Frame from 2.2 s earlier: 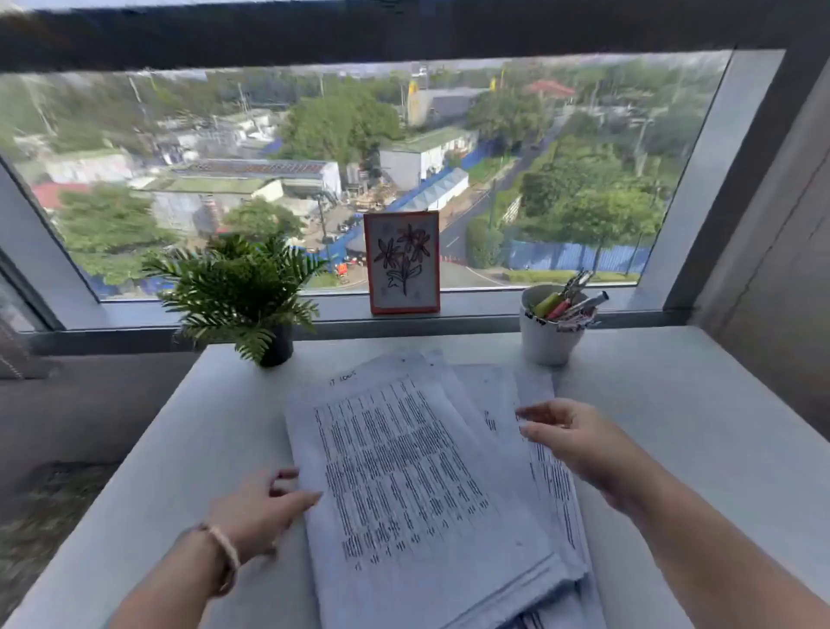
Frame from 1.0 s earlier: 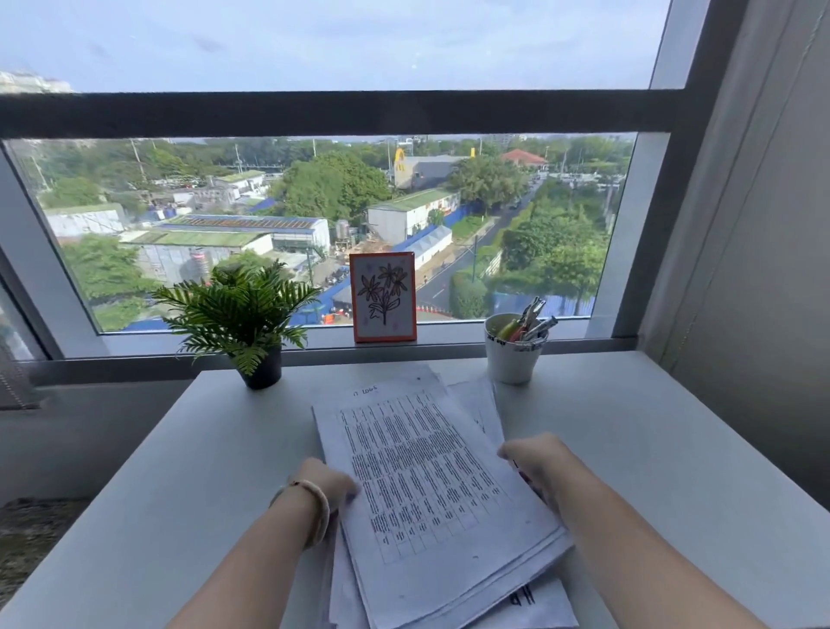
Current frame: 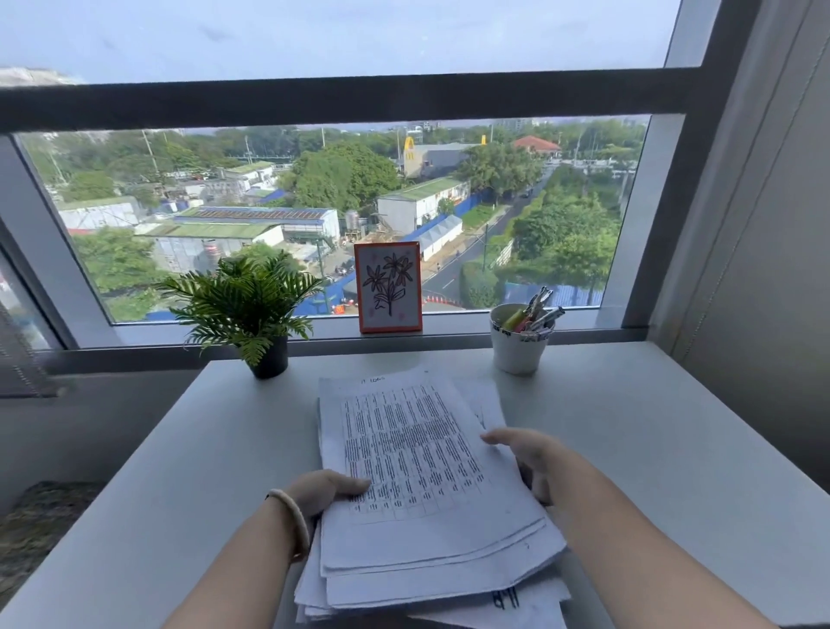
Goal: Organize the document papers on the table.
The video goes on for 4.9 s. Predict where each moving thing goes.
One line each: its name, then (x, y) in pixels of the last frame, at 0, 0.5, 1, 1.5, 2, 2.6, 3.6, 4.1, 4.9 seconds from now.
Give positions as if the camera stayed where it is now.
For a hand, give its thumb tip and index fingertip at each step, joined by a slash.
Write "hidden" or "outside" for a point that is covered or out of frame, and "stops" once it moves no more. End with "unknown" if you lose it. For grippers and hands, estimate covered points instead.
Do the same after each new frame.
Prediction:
stack of printed white papers: (421, 473) (399, 282) (405, 356) (413, 363) (414, 368) (418, 478) (421, 420) (426, 406) (419, 424)
left hand: (373, 496)/(376, 503) (381, 370)/(368, 338) (359, 336)/(355, 311) (378, 315)/(361, 279) (363, 321)/(358, 304) (361, 474)/(351, 471) (322, 454)/(323, 410) (349, 410)/(334, 384) (324, 406)/(309, 378)
right hand: (468, 447)/(486, 462) (486, 336)/(477, 320) (452, 331)/(454, 314) (458, 318)/(461, 294) (465, 329)/(470, 305) (500, 492)/(479, 483) (534, 443)/(523, 412) (520, 425)/(524, 399) (534, 407)/(537, 377)

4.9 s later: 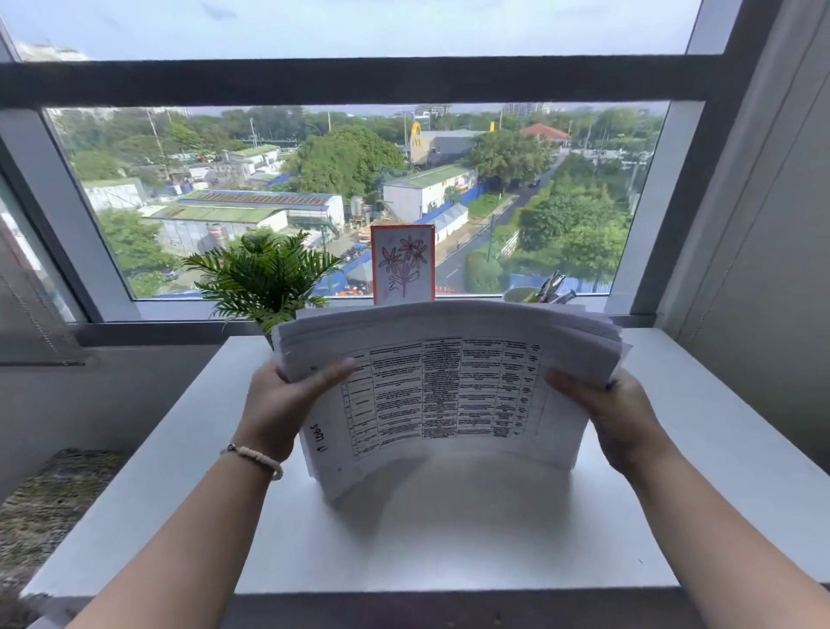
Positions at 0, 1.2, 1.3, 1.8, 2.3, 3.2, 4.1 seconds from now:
stack of printed white papers: (444, 389) (441, 402) (444, 401) (450, 397) (454, 429) (438, 465) (455, 346)
left hand: (357, 368)/(339, 346) (364, 411)/(357, 373) (367, 417)/(359, 378) (376, 414)/(365, 383) (342, 356)/(364, 385) (412, 465)/(409, 471) (419, 421)/(407, 421)
right hand: (552, 375)/(552, 352) (583, 348)/(564, 313) (540, 400)/(533, 355) (544, 397)/(553, 380) (554, 446)/(545, 431) (486, 505)/(481, 498) (484, 425)/(490, 418)

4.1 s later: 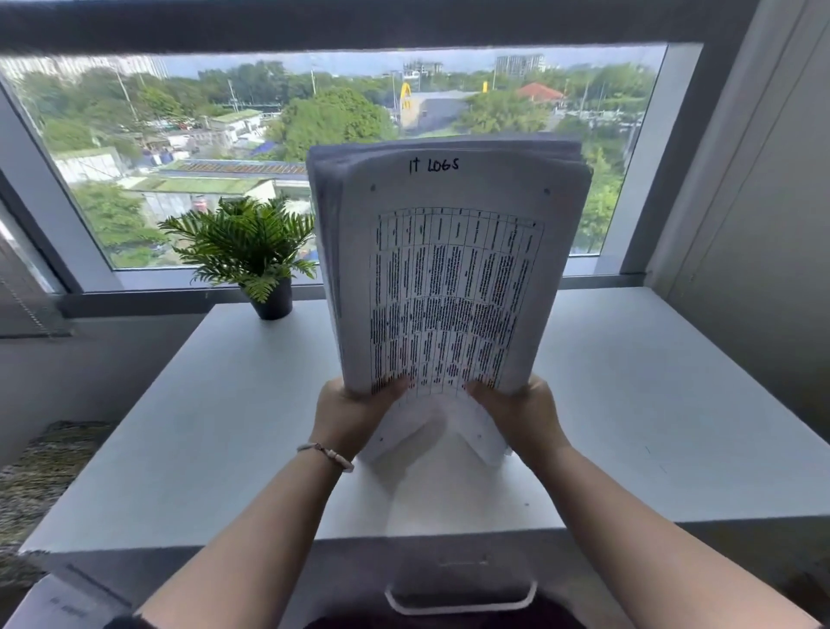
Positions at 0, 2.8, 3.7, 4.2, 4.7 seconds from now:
stack of printed white papers: (441, 305) (453, 432) (435, 313) (419, 312) (440, 394)
left hand: (406, 380)/(394, 380) (397, 451)/(414, 468) (398, 379)/(392, 360) (399, 382)/(387, 385) (412, 441)/(415, 447)
right hand: (471, 383)/(477, 375) (511, 379)/(501, 401) (472, 389)/(470, 372) (466, 388)/(465, 379) (496, 454)/(483, 440)

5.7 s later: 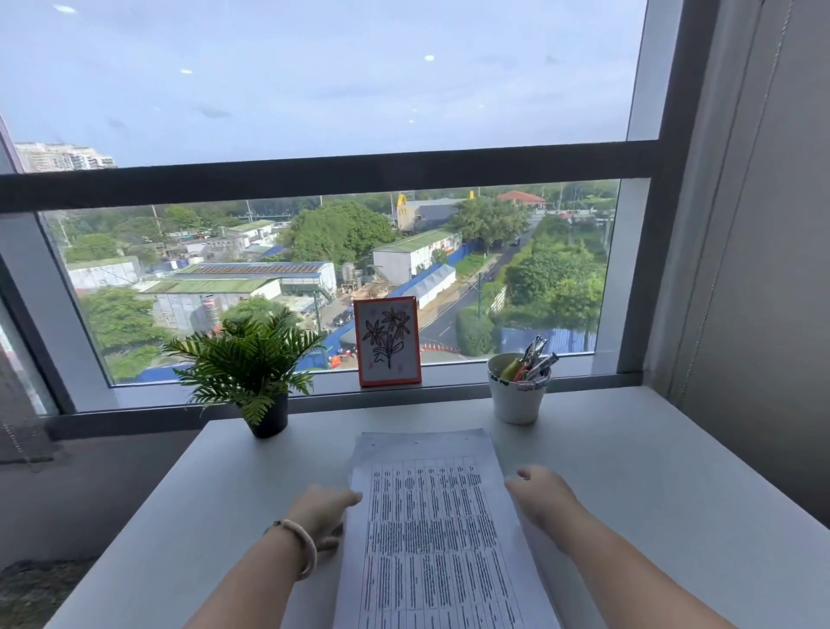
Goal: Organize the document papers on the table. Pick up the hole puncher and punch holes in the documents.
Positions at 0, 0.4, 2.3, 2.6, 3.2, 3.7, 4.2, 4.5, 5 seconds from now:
stack of printed white papers: (434, 534) (426, 509) (446, 545) (446, 545) (446, 545) (444, 551) (429, 552) (424, 553) (426, 544)
green-handled hole puncher: (517, 366) (517, 366) (515, 360) (520, 315) (548, 428) (504, 485) (494, 501) (487, 508) (482, 508)
left hand: (361, 502)/(350, 515) (374, 455)/(373, 466) (323, 547)/(330, 513) (417, 539)/(403, 513) (405, 527)/(385, 484) (374, 505)/(346, 477) (363, 518)/(340, 476) (366, 535)/(351, 482) (376, 533)/(364, 476)
right hand: (510, 486)/(502, 490) (477, 461)/(464, 443) (526, 342)/(522, 338) (534, 297)/(538, 295) (532, 461)/(545, 442) (472, 494)/(485, 493) (462, 514)/(487, 520) (460, 523)/(482, 520) (457, 525)/(480, 524)

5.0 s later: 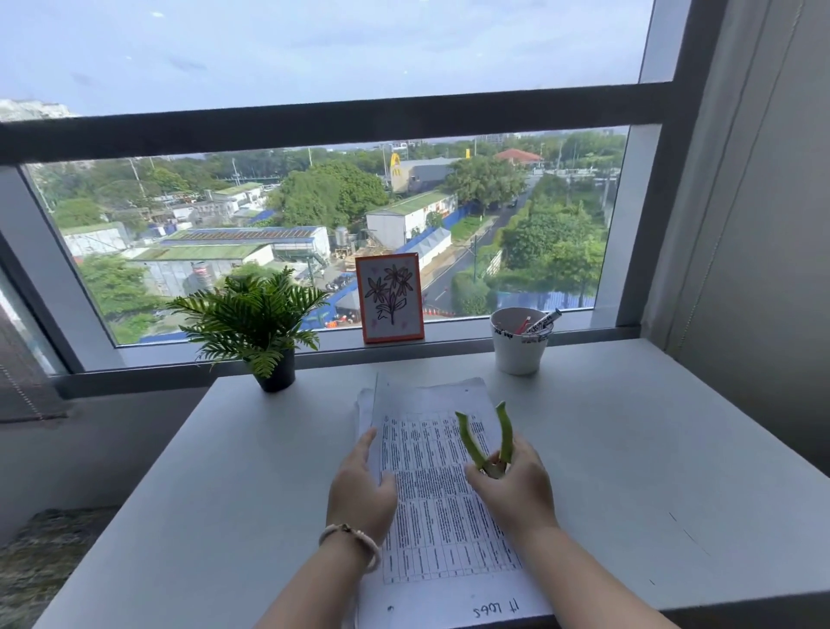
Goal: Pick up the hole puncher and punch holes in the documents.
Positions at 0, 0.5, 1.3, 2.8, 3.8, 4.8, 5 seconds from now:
stack of printed white papers: (431, 490) (437, 487) (443, 474) (444, 489) (448, 489) (452, 501) (465, 506)
green-handled hole puncher: (489, 451) (499, 448) (514, 393) (550, 390) (546, 379) (550, 394) (556, 396)
left hand: (389, 476)/(375, 425) (389, 458)/(378, 446) (381, 458)/(388, 442) (406, 488)/(409, 481) (410, 489)/(417, 482) (422, 499)/(425, 493) (428, 503)/(436, 494)
right hand: (465, 466)/(487, 465) (471, 459)/(494, 454) (480, 406)/(479, 406) (573, 341)/(572, 359) (578, 344)/(562, 360) (578, 362)/(570, 371) (584, 371)/(579, 376)

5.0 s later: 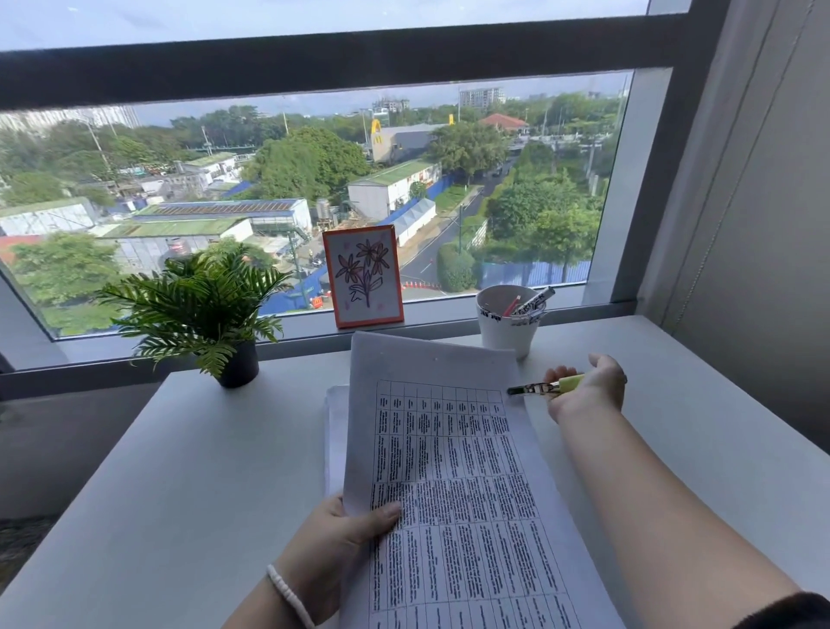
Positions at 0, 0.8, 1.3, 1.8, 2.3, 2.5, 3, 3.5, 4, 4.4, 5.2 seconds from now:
stack of printed white papers: (451, 495) (469, 511) (471, 502) (449, 484) (429, 491) (428, 495) (418, 502) (428, 493) (437, 500) (432, 503) (441, 498)
green-handled hole puncher: (551, 386) (550, 395) (561, 384) (546, 371) (548, 417) (543, 424) (519, 398) (515, 396) (520, 405) (530, 411) (517, 442)
left hand: (405, 528)/(416, 513) (434, 545)/(433, 524) (430, 533)/(433, 517) (405, 519)/(412, 505) (379, 517)/(394, 508) (376, 520)/(386, 505) (380, 507)/(377, 493) (485, 392)/(478, 339) (493, 399)/(479, 385) (480, 396)/(467, 383) (493, 385)/(484, 374)
right hand: (582, 358)/(577, 363) (582, 373)/(581, 373) (588, 340)/(573, 365) (560, 341)/(558, 356) (571, 426)/(539, 434) (526, 414)/(540, 437) (521, 406)/(515, 415) (525, 398)/(508, 395) (530, 404)/(532, 413) (529, 407)/(520, 398) (523, 429)/(570, 447)

